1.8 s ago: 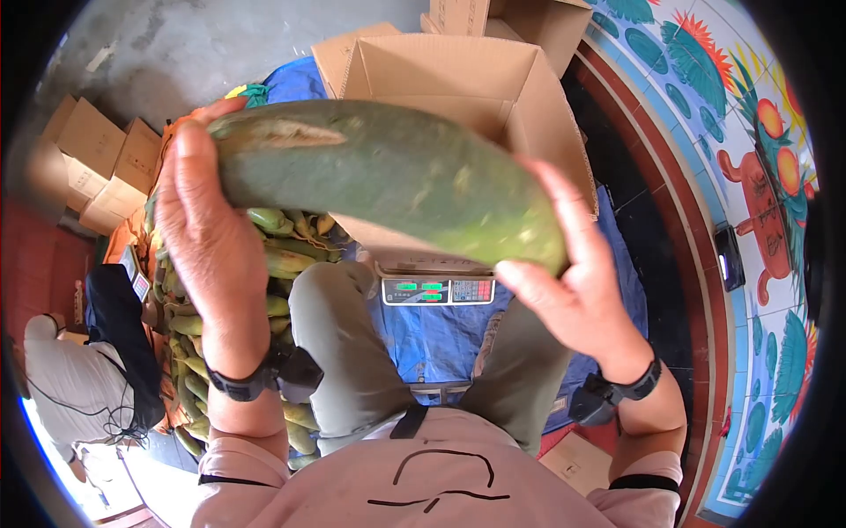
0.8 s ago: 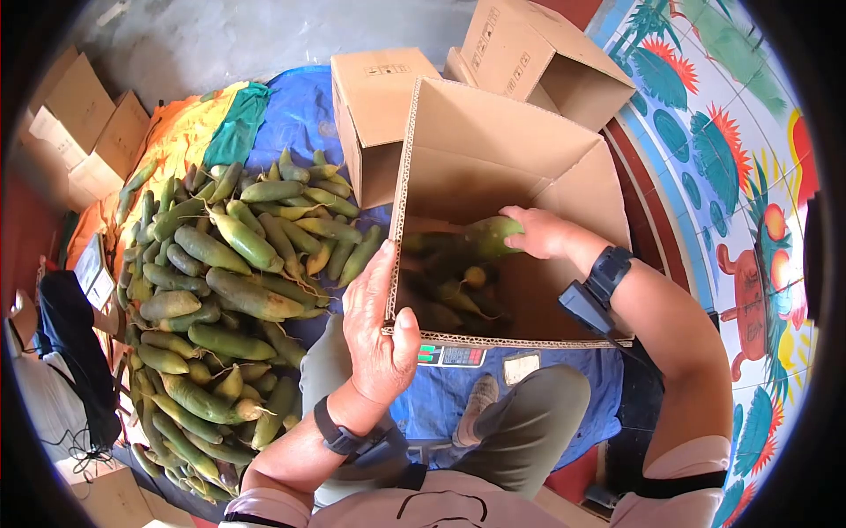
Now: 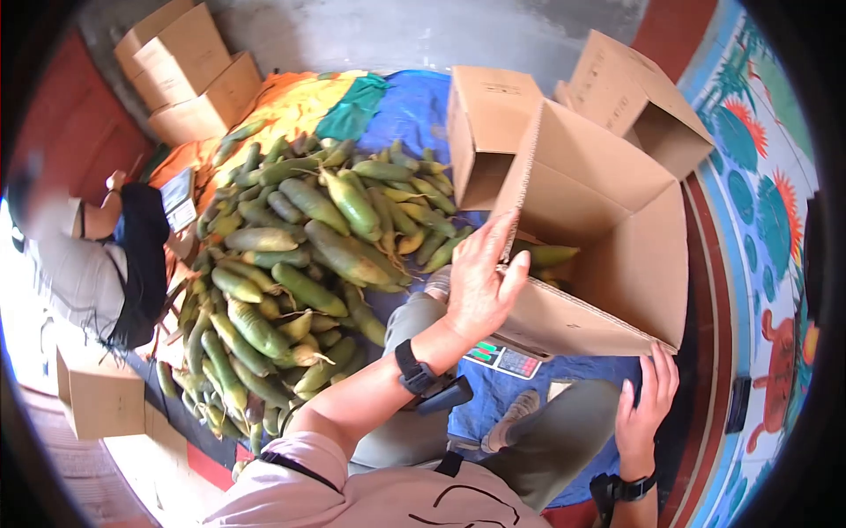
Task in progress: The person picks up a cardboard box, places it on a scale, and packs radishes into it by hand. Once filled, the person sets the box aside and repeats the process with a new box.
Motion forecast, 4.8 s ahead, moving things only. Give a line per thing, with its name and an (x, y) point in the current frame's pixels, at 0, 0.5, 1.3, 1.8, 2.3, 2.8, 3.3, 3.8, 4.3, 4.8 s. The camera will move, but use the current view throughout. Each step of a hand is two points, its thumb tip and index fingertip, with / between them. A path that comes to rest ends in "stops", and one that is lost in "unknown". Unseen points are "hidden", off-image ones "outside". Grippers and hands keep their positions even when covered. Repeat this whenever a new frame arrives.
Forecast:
plump green radish: (235, 285) (235, 285) (234, 282) (261, 250) (525, 361) (646, 269) (547, 270) stops
left hand: (518, 255)/(509, 211) (332, 288)/(324, 274) (248, 293)/(243, 275) (218, 271)/(222, 256) (478, 347)/(512, 326) (525, 334)/(536, 273) (518, 334)/(533, 278) (513, 319)/(530, 268) (512, 305)/(479, 233) (515, 306)/(477, 230)
right hand: (630, 383)/(642, 355) (612, 383)/(624, 363) (611, 381)/(618, 361) (606, 384)/(615, 364) (553, 421)/(594, 382) (667, 307)/(683, 273) (642, 288)/(642, 262) (656, 378)/(675, 359) (635, 382)/(651, 365) (635, 380)/(649, 366)

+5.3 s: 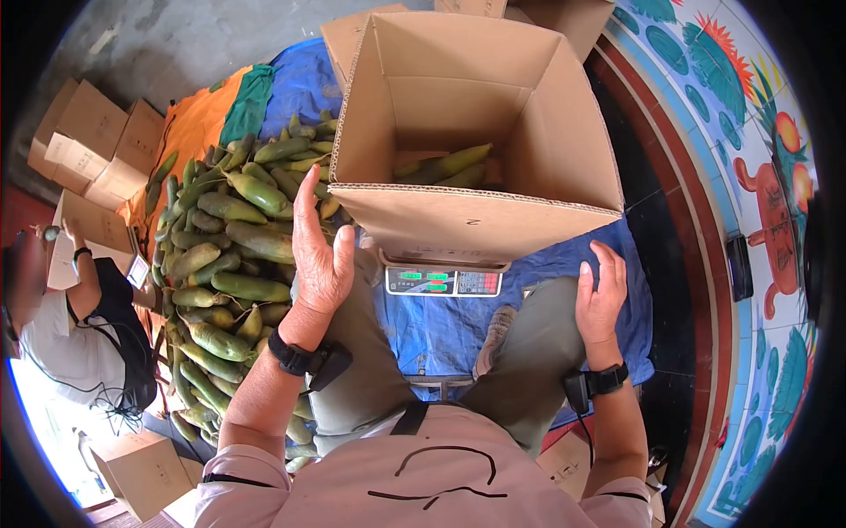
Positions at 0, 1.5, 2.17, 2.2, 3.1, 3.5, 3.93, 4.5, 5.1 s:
green radish with a thin root: (197, 297) (197, 297) (197, 297) (197, 297) (194, 299) (200, 304) (182, 288) (480, 346) (532, 139)
left hand: (354, 226)/(307, 168) (341, 223)/(303, 171) (335, 225)/(299, 177) (328, 225)/(293, 178) (221, 311)/(219, 303) (184, 304)/(192, 313) (95, 325)/(127, 350) (251, 345)/(322, 352) (403, 268)/(395, 214)
right hand: (587, 265)/(595, 244) (580, 262)/(589, 242) (582, 261)/(587, 241) (582, 261)/(587, 241) (578, 257)/(580, 238) (576, 259)/(579, 241) (579, 269)/(585, 244) (515, 363)/(557, 278) (567, 176)/(575, 130)

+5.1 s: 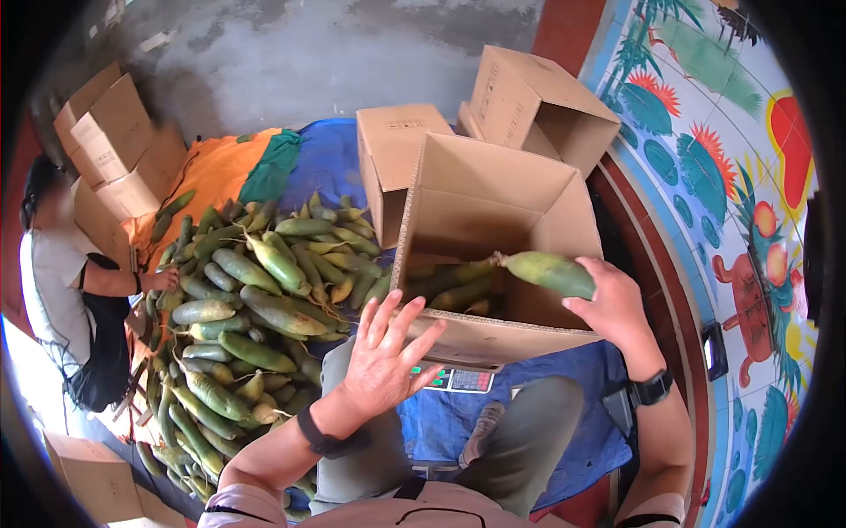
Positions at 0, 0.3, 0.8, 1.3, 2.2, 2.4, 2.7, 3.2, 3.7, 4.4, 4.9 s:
green radish with a thin root: (550, 273) (518, 290) (469, 307) hidden hidden hidden hidden hidden hidden hidden hidden
bright green radish with a yellow tapered tip: (278, 263) (278, 263) (278, 263) (278, 263) (278, 263) (278, 263) (278, 263) (278, 263) (278, 263) (274, 261) (278, 282)
left hand: (437, 367)/(440, 325) (434, 365)/(436, 327) (431, 359)/(434, 321) (429, 347)/(422, 304) (426, 341)/(417, 296) (423, 340)/(407, 297) (401, 332)/(375, 288) (260, 344)/(243, 326) (283, 324)/(273, 307) (300, 271)/(273, 284) (275, 292)/(281, 296)
right hand: (571, 301)/(581, 263) (541, 301)/(542, 274) (589, 315)/(592, 298) (569, 381)/(578, 365) (567, 377)/(575, 363) (566, 377)/(572, 363) (567, 376)/(570, 362) stops

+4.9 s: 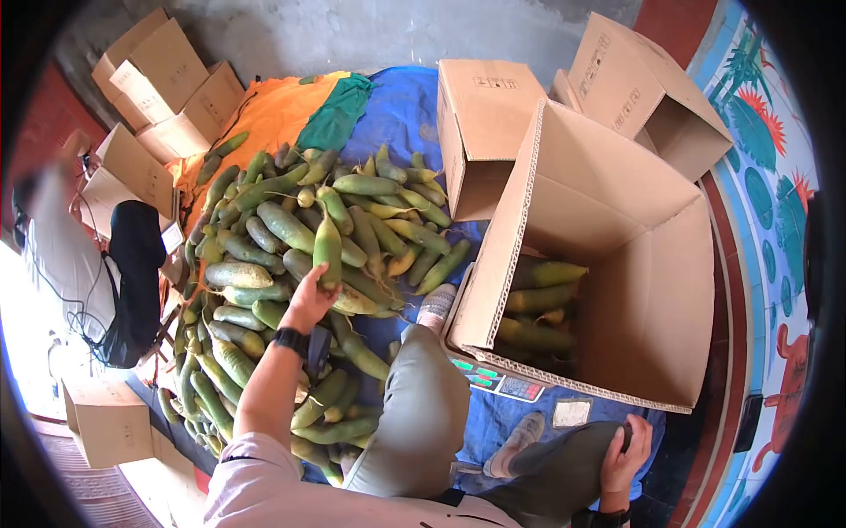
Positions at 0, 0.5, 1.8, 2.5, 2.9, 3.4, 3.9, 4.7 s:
bright green radish with a yellow tapered tip: (328, 251) (317, 302) (660, 326) (529, 309) stops
left hand: (323, 264)/(330, 267) (274, 383)/(309, 350) (482, 392)/(462, 317) (496, 394)/(487, 320) (494, 384)/(471, 311) (490, 372)/(465, 301) (489, 368)/(462, 296) (490, 378)/(459, 307)
right hand: (622, 433)/(630, 417) (624, 443)/(635, 430) (681, 345)/(705, 330) (674, 316)/(671, 304) (679, 435)/(687, 426) (617, 447)/(628, 440) stops

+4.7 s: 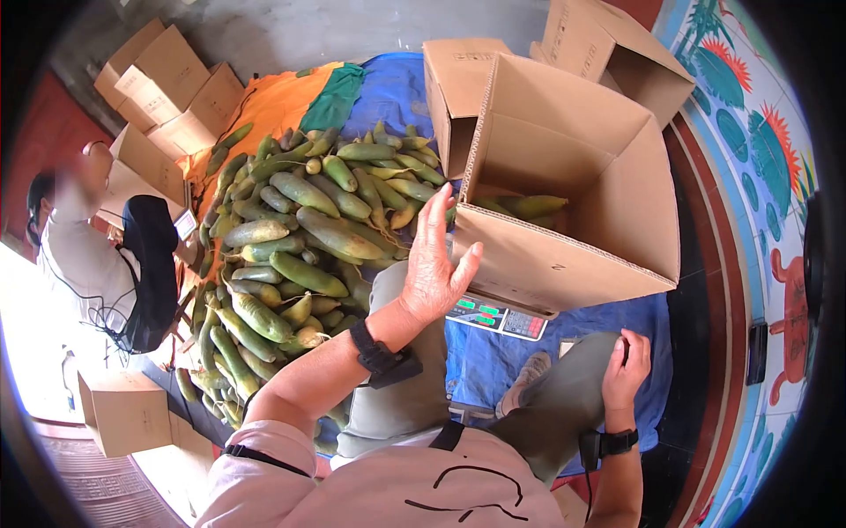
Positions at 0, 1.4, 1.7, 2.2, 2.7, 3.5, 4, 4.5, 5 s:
stout green radish with a pale root end: (307, 338) (307, 338) (303, 344) (299, 353) (280, 361) (451, 336) (643, 198) (606, 196) (589, 217)
left hand: (475, 246)/(440, 184) (300, 300)/(297, 288) (328, 343)/(323, 327) (324, 341)/(318, 343) (241, 325)/(261, 338) (271, 211)/(282, 292) (511, 258)/(494, 188) (495, 274)/(490, 218) (502, 262)/(490, 202)
right hand: (621, 343)/(625, 333) (625, 342)/(626, 332) (623, 340)/(625, 331) (622, 341)/(623, 332) (619, 338)/(620, 331) (479, 387)/(508, 320) (650, 245)/(671, 201) (623, 216)/(625, 197) (662, 262)/(666, 247)

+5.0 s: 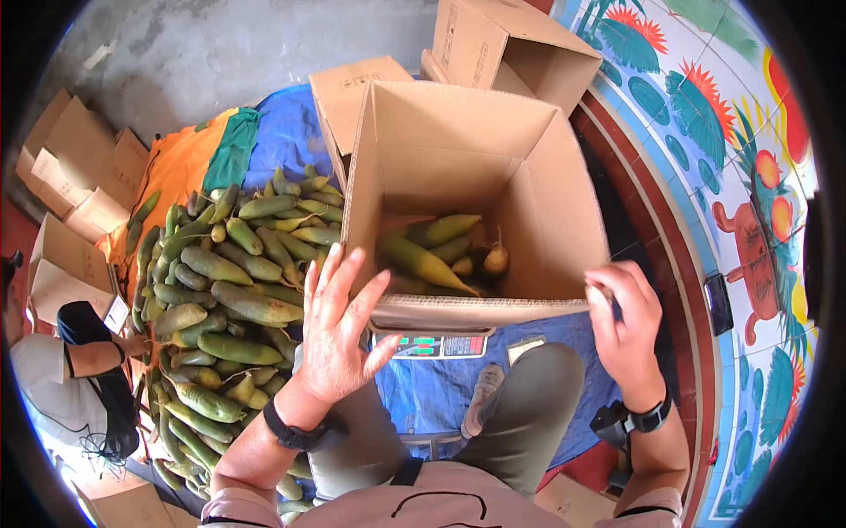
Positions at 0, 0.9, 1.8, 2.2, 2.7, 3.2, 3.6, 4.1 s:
left hand: (403, 334)/(375, 274) (378, 330)/(325, 270) (282, 368)/(266, 348) (239, 386)/(226, 374) (267, 402)/(263, 395) (256, 409)/(240, 386) (214, 427)/(192, 426) (219, 427)/(180, 420)
right hand: (589, 291)/(591, 276) (553, 367)/(557, 359) stops

